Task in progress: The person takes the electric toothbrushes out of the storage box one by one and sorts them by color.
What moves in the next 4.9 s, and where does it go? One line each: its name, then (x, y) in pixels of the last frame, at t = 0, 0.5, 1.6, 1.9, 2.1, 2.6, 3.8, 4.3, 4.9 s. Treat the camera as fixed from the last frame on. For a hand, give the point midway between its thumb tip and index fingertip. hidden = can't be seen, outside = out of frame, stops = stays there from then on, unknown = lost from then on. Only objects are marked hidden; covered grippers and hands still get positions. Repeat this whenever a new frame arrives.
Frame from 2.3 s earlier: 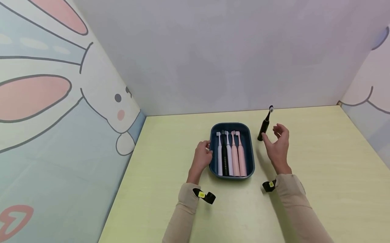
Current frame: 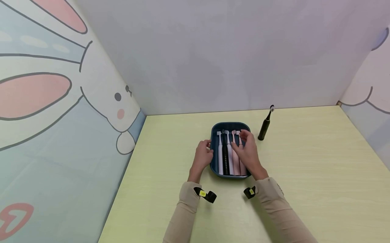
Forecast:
black electric toothbrush: (225, 153) (225, 153) (225, 153) (225, 153) (224, 152) (222, 152) (223, 150) (224, 145) (227, 140)
right hand: (239, 137) (234, 141) (228, 147) (228, 148) (226, 149) (222, 150) (223, 146) (225, 143) (228, 139)

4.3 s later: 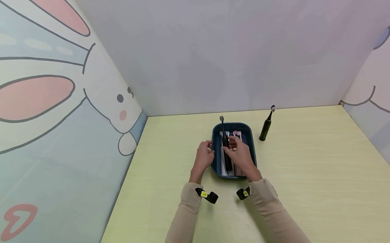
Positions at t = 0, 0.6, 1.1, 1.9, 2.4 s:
black electric toothbrush: (226, 146) (229, 141) (235, 136) (249, 128) (264, 126)
right hand: (227, 143) (230, 139) (236, 135) (251, 129) (267, 128)

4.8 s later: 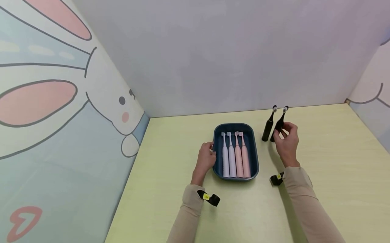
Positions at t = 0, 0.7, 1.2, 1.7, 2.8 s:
right hand: (283, 126) (287, 126) (295, 126) (279, 130) (233, 146)

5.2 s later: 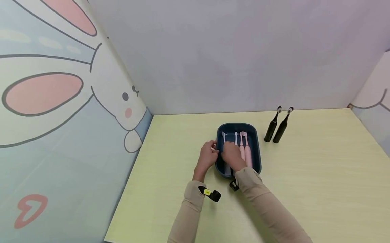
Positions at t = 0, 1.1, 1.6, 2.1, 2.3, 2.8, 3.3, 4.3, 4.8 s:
white electric toothbrush: (226, 155) (228, 145) (230, 142) (237, 136) (241, 134) (254, 131) (272, 129) (274, 137) (272, 139)
right hand: (225, 151) (228, 141) (231, 138) (238, 133) (243, 131) (258, 129) (277, 126) (278, 137) (276, 138)

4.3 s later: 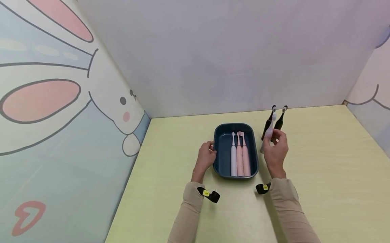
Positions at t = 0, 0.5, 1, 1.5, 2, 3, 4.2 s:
right hand: (272, 133) (271, 135) (271, 136) (271, 137) (276, 136) (243, 147) (230, 153)

